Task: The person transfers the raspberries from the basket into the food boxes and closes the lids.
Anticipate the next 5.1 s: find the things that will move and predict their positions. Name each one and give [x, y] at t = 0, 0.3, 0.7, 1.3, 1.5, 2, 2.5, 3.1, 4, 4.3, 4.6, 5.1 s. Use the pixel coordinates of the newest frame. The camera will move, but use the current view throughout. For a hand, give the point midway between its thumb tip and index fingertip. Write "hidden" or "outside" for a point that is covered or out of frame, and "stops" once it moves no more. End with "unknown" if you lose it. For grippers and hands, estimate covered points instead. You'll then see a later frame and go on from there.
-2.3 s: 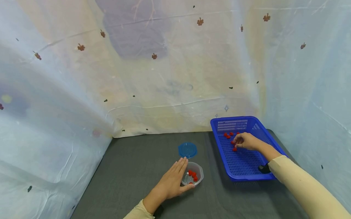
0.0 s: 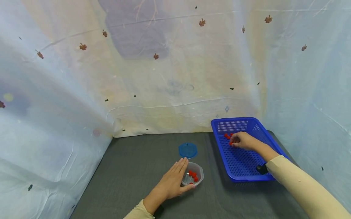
red raspberry: [231, 144] [229, 140] [227, 137] [213, 143] [209, 146] [201, 157] [195, 166] [189, 178] stops
right hand: [230, 145] [229, 142] [227, 140] [214, 145] [209, 148] [199, 160] [194, 168] [192, 170] [209, 146] [214, 144] [216, 143] [224, 137]

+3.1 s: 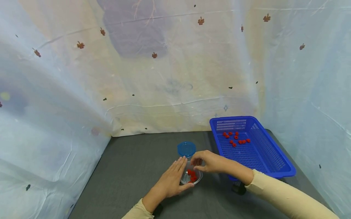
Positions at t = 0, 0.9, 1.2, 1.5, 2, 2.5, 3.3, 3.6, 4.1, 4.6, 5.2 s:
right hand: [190, 168] [208, 145] [213, 143] [215, 142] [223, 136] [232, 134] [239, 138] [240, 140] [240, 141] [240, 144] [239, 144]

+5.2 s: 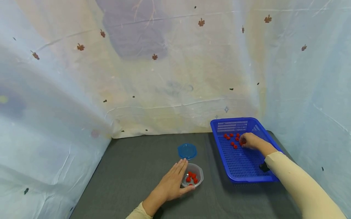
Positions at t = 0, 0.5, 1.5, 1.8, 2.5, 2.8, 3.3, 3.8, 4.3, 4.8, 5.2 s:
red raspberry: [241, 143] [237, 140] [226, 135] [222, 137] [207, 151] [202, 157] [196, 164] [184, 182] stops
right hand: [240, 146] [236, 142] [224, 137] [221, 140] [206, 154] [200, 161] [195, 168] [192, 168] [205, 148] [220, 138] [228, 137]

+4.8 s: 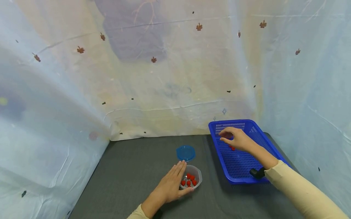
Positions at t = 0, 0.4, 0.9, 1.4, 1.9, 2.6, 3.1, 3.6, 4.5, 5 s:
red raspberry: [233, 148] [233, 148] [233, 148] [233, 148] [233, 148] [233, 148] [233, 147] [231, 144] [224, 137] [219, 137]
right hand: [218, 139] [226, 138] [230, 140] [232, 146] [231, 148] [232, 150] [232, 149] [231, 145] [224, 139] [217, 140]

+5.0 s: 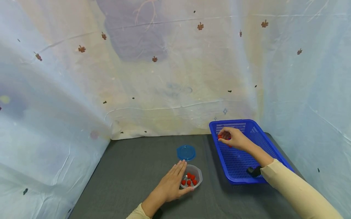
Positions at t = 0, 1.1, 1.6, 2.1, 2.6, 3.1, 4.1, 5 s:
red raspberry: [219, 137] [205, 149] [199, 158] [193, 166] [191, 173] stops
right hand: [218, 139] [203, 152] [196, 161] [191, 169] [188, 171] [192, 164] [207, 144] [220, 136]

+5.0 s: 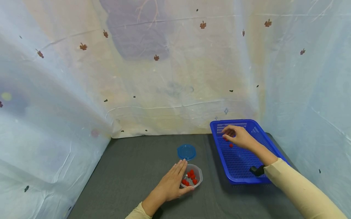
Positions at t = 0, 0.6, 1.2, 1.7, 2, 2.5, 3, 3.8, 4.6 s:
red raspberry: [231, 145] [231, 145] [231, 145] [231, 145] [231, 145] [231, 145] [231, 144] [228, 137] [220, 137]
right hand: [221, 136] [228, 136] [231, 142] [231, 144] [230, 145] [230, 148] [231, 146] [227, 140] [219, 140]

